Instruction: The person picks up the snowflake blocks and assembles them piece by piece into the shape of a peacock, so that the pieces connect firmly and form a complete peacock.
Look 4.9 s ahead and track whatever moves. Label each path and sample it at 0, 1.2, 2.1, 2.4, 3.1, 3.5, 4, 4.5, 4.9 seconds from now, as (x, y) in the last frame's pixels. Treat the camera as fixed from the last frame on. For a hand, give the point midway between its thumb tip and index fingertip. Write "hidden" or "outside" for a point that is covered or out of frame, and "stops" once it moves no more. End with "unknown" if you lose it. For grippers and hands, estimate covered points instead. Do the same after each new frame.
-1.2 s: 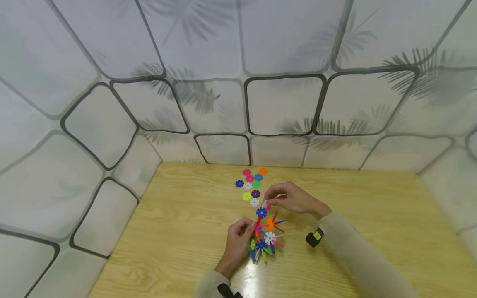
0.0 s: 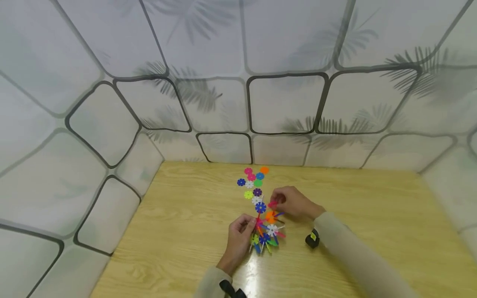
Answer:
multicolored snowflake block assembly: (266, 230) (266, 231) (266, 231) (266, 232) (266, 228) (266, 220) (270, 216) (277, 224) (279, 226)
left hand: (256, 220) (256, 220) (256, 220) (257, 221) (256, 218) (255, 217) (269, 224) (278, 234) (282, 240)
right hand: (271, 205) (270, 202) (270, 204) (270, 206) (272, 200) (284, 197) (299, 207) (303, 210) (303, 214)

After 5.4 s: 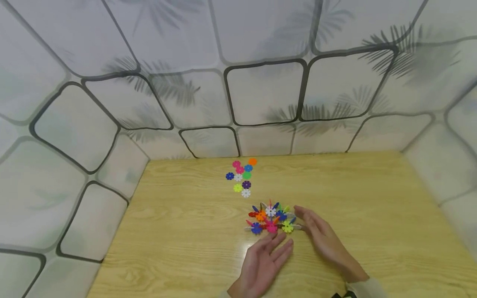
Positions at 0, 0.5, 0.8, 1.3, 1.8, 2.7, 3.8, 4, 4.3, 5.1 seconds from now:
orange snowflake block: (253, 161) (253, 161) (253, 161) (254, 166) (253, 176) (247, 181) (237, 182) stops
left hand: (274, 234) (245, 202) (236, 185) (237, 191) (239, 186) (240, 189) (236, 189) (237, 189) (238, 190) (240, 194)
right hand: (299, 210) (286, 182) (261, 162) (253, 169) (253, 176) (246, 183) (247, 191) stops

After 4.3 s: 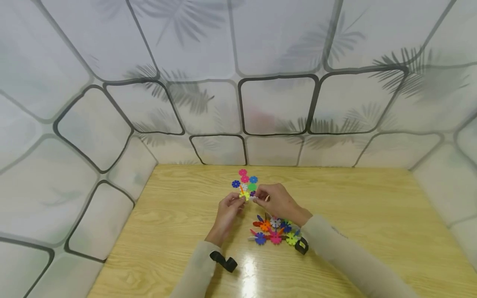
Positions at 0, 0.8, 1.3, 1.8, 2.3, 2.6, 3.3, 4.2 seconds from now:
orange snowflake block: (242, 190) (242, 192) (241, 193) (232, 195) (235, 194) (235, 193) (237, 193) (239, 193)

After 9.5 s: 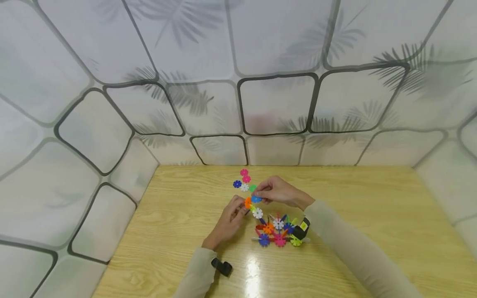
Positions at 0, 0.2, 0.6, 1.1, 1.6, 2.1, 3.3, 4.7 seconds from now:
multicolored snowflake block assembly: (279, 232) (279, 232) (279, 232) (279, 232) (279, 232) (279, 232) (269, 232) (284, 221)
yellow snowflake block: (253, 209) (253, 209) (253, 208) (252, 210) (253, 213) hidden hidden (263, 223)
orange snowflake block: (247, 203) (248, 203) (248, 203) (248, 203) (248, 208) (245, 208) (241, 211) (262, 215)
white snowflake block: (258, 214) (258, 214) (258, 213) (255, 216) (256, 218) (253, 219) (245, 221) (264, 228)
light blue snowflake block: (256, 199) (257, 198) (256, 197) (255, 199) (253, 203) (252, 205) (249, 209) (271, 217)
left hand: (248, 208) (248, 207) (248, 207) (248, 208) (249, 209) (243, 206) (241, 213) (263, 217)
right hand: (254, 195) (254, 194) (254, 193) (253, 195) (251, 198) (250, 199) (274, 227) (289, 216)

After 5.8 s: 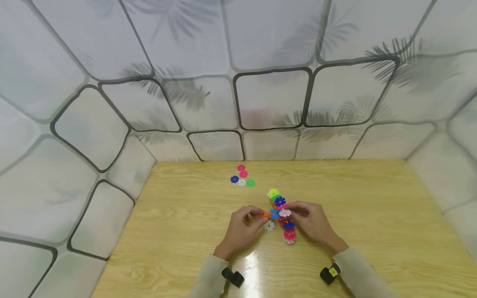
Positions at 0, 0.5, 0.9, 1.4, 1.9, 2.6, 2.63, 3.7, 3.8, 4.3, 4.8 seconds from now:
multicolored snowflake block assembly: (283, 216) (283, 216) (282, 215) (282, 215) (278, 218) (275, 222) stops
yellow snowflake block: (266, 221) (267, 222) (268, 223) (270, 223) (271, 229) (274, 223) stops
white snowflake block: (269, 225) (268, 227) (268, 229) (271, 231) (276, 239) hidden hidden hidden hidden hidden hidden
purple snowflake block: hidden (262, 218) (262, 219) (264, 223) (265, 234) hidden hidden hidden hidden hidden hidden
left hand: (265, 216) (267, 184) (274, 189) (268, 191) (257, 198) (255, 205) (254, 205) (242, 184) (242, 184) (241, 184) (243, 188)
right hand: (284, 211) (286, 211) (288, 210) (301, 216) (302, 213) (299, 209) (299, 208) (251, 183) stops

